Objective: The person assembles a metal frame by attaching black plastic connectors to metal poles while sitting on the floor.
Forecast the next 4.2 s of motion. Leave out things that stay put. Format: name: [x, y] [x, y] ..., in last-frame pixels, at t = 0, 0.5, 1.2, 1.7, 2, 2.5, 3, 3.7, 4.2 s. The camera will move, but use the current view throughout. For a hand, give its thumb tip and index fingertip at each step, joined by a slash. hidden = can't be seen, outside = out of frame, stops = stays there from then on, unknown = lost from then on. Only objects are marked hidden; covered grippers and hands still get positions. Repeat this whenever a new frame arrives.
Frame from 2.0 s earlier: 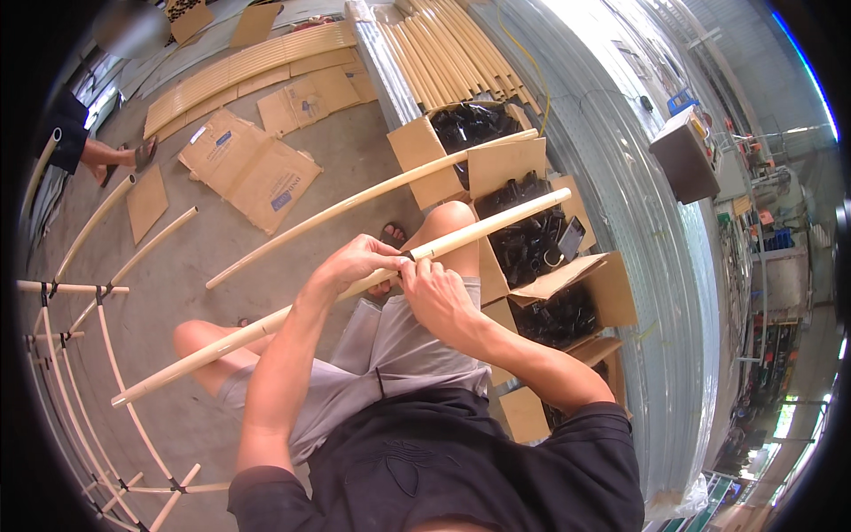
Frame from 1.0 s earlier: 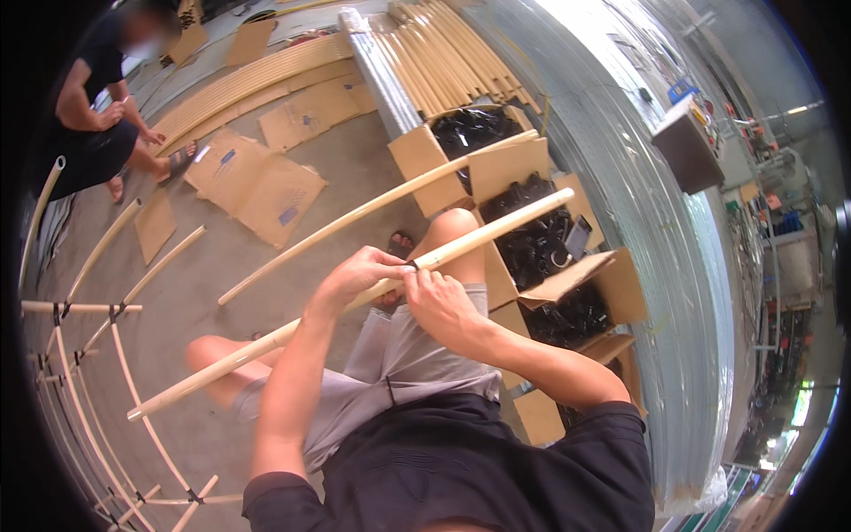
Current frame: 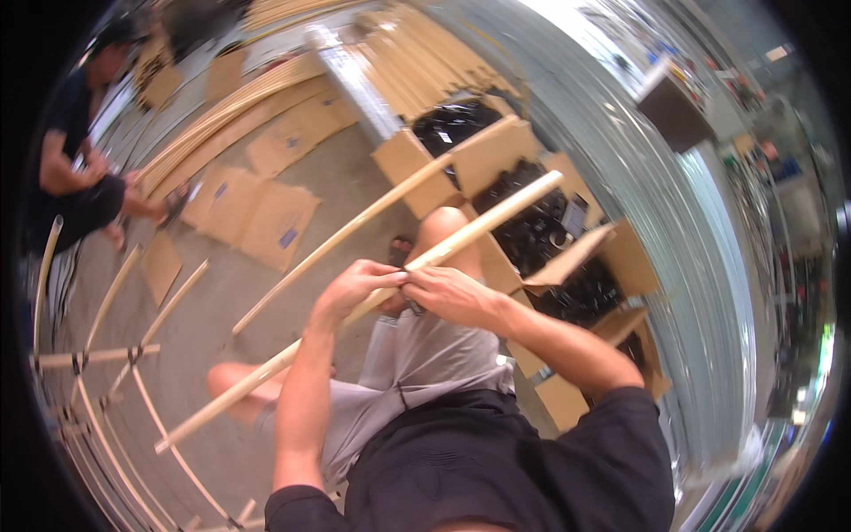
long beige pole: [372, 301] [371, 297] [377, 294] [379, 289] [379, 287] [390, 276] [386, 284] [387, 318] [406, 312]
black pipe connector: [407, 283] [397, 276] [402, 276] [401, 274] [402, 270] [402, 291] [393, 307] [385, 340] [391, 331]
black pipe connector: hidden hidden hidden hidden hidden hidden hidden [566, 318] [517, 287]
left hand: [403, 276]/[409, 282] [399, 275]/[405, 283] [402, 273]/[408, 280] [404, 272]/[409, 279] [403, 270]/[408, 278] [400, 272]/[402, 270] [396, 290]/[390, 287] [392, 331]/[386, 323] [417, 324]/[407, 311]
right hand: [418, 301]/[411, 291] [408, 300]/[406, 289] [409, 293]/[408, 283] [411, 295]/[412, 286] [407, 290]/[408, 281] [466, 292]/[469, 294] [522, 312]/[533, 315] [570, 323]/[565, 316] [532, 307]/[524, 293]

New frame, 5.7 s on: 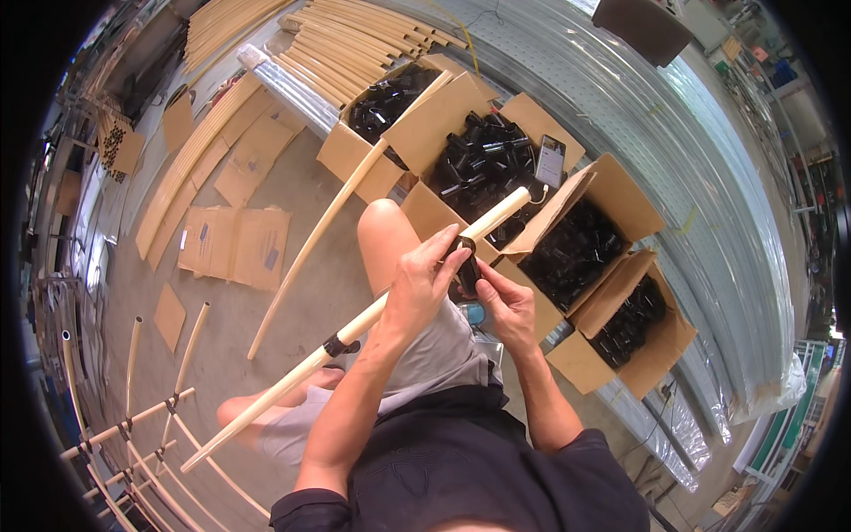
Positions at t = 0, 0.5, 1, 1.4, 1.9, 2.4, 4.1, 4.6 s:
long beige pole: [359, 325] [367, 319] [371, 315] [443, 257] [441, 259] [395, 296] [376, 311] [375, 311]
black pipe connector: [465, 263] [489, 251] [528, 213] [537, 196] [539, 185] [539, 187] [540, 200] [538, 200]
left hand: [463, 254]/[455, 230] [491, 227]/[482, 210] [536, 188]/[523, 186] [542, 170]/[518, 171] [523, 178]/[531, 163] [523, 177]/[529, 165] [517, 217]/[526, 180] [518, 216]/[521, 186]
right hand: [480, 283]/[474, 260] [504, 263]/[494, 246] [524, 230]/[534, 205] [532, 203]/[546, 181] [533, 198]/[539, 181] [534, 195]/[544, 180] [532, 213]/[544, 197] [531, 214]/[540, 201]

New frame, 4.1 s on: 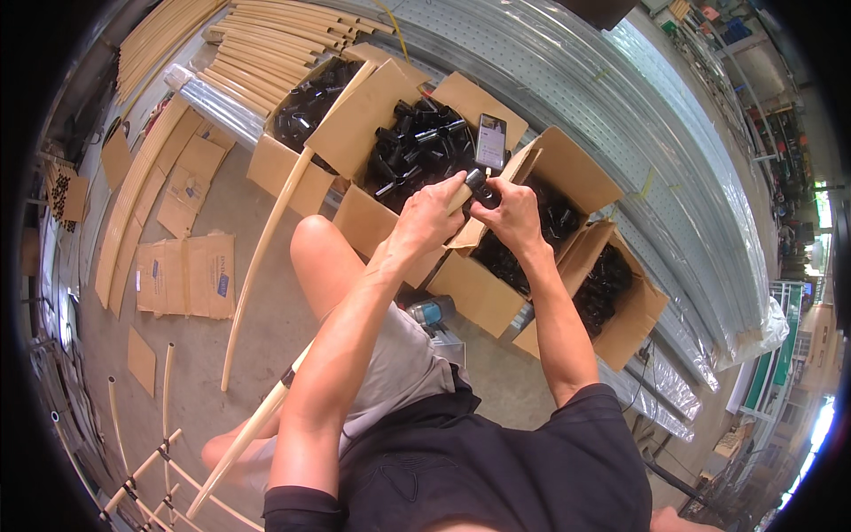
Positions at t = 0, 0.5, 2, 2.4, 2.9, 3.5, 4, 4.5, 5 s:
long beige pole: [326, 335] [326, 335] [324, 339] [323, 342] [319, 344] [311, 359] [306, 360] [286, 394] [285, 392]
black pipe connector: [483, 189] [480, 189] [477, 195] [483, 196] [478, 200] [479, 203] [476, 206] stops
left hand: [459, 211]/[464, 170] [460, 210]/[460, 176] [455, 223]/[458, 176] [458, 226]/[478, 170] [461, 224]/[471, 189] [463, 224]/[476, 184] [460, 221]/[472, 183] [456, 218]/[469, 180] [444, 244]/[436, 209]
right hand: [475, 204]/[487, 184] [474, 206]/[483, 189] [476, 214]/[485, 195] [478, 213]/[487, 194] [473, 213]/[483, 198] [478, 220]/[485, 201] [469, 220]/[477, 205] stops

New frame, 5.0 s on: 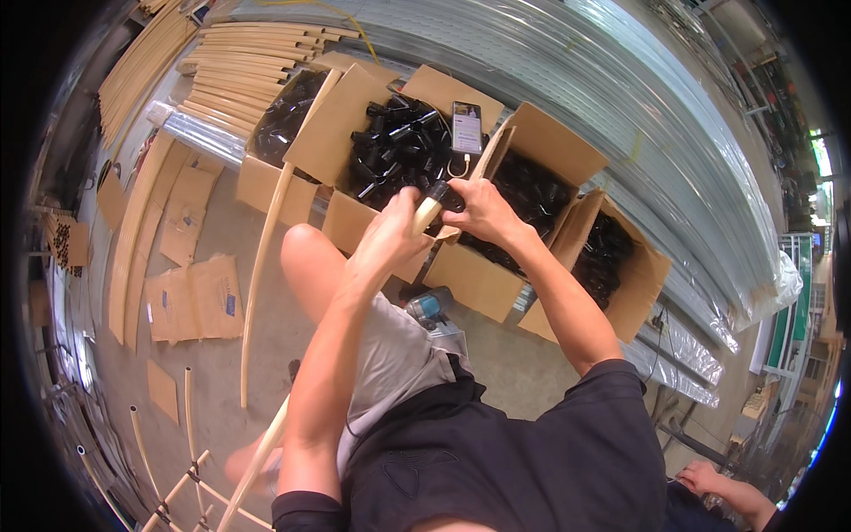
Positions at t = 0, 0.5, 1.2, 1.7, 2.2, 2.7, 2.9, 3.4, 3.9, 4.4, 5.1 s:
long beige pole: [289, 399] [309, 375] [304, 367] [285, 376] [275, 380] stops
black pipe connector: [292, 381] [291, 375] [313, 348] [295, 362] [281, 362] [288, 367] [285, 366] [297, 360] [294, 357] [297, 367] [297, 369]
black pipe connector: [447, 197] [440, 185] [424, 171] [378, 226] [337, 265] [310, 326] [302, 336] [274, 328] [281, 330] [277, 330] [282, 324]
left hand: [424, 236]/[412, 202] [407, 253]/[392, 241] [293, 382]/[265, 359] [285, 398]/[278, 389] [275, 400]/[263, 390] [285, 403]/[272, 393] [286, 400]/[273, 388] [300, 348]/[291, 330] [304, 347]/[290, 335] [295, 350]/[299, 340] [291, 352]/[301, 340]
right hand: [445, 214]/[449, 195] [443, 205]/[432, 146] [425, 185]/[411, 147] [380, 237]/[362, 201] [342, 276]/[324, 234] [319, 335]/[303, 306] [313, 349]/[305, 327] [283, 341]/[288, 325] [276, 333]/[272, 314] [276, 322]/[260, 310] [311, 335]/[260, 309]

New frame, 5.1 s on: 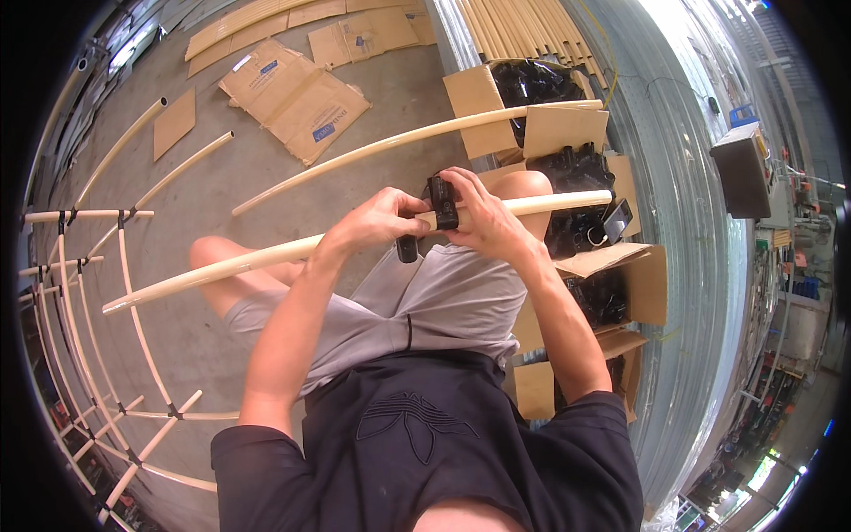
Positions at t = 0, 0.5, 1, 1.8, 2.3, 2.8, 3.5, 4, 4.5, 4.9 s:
long beige pole: [372, 233] [374, 231] [380, 228] [387, 226] [387, 228] [391, 228] [387, 228] [392, 225] [389, 227] [397, 225]
left hand: [427, 227]/[437, 227] [429, 226]/[437, 226] [441, 199]/[439, 209] [448, 180]/[441, 204] [447, 180]/[440, 206] [447, 180]/[442, 205] [445, 178]/[440, 204] [439, 177]/[433, 201] [433, 184]/[431, 202] [428, 182]/[423, 203]
right hand: [449, 234]/[447, 174] [452, 231]/[446, 171] [447, 232]/[441, 167] [451, 208]/[457, 198] [450, 206]/[460, 201] [446, 210]/[460, 202] [452, 213]/[455, 202] [449, 219]/[449, 206] [445, 228]/[444, 209] [432, 218]/[440, 214]

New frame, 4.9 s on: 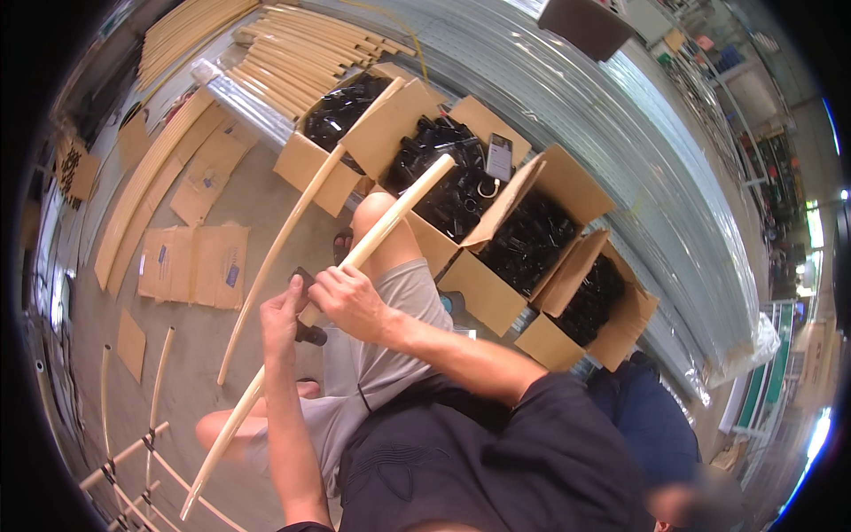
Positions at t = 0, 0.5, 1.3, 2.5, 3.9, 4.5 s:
long beige pole: [299, 327] [298, 313] [300, 298] [302, 361] [291, 314] [300, 336]
black pipe connector: [310, 334] [305, 330] [295, 333] hidden [239, 365] [276, 380]
black pipe connector: [304, 285] [295, 284] [286, 290] [292, 365] [292, 341] [276, 350]
black pipe connector: hidden hidden hidden [521, 236] [419, 173] [453, 205]
left hand: [295, 279]/[310, 293] [286, 275]/[304, 289] [283, 284]/[294, 298] [314, 363]/[299, 361] [334, 247]/[343, 260] [358, 279]/[343, 263]
right hand: [317, 303]/[320, 296] [319, 300]/[318, 294] [382, 272]/[391, 267] [518, 231]/[512, 231] [409, 171]/[415, 173] [456, 196]/[450, 196]

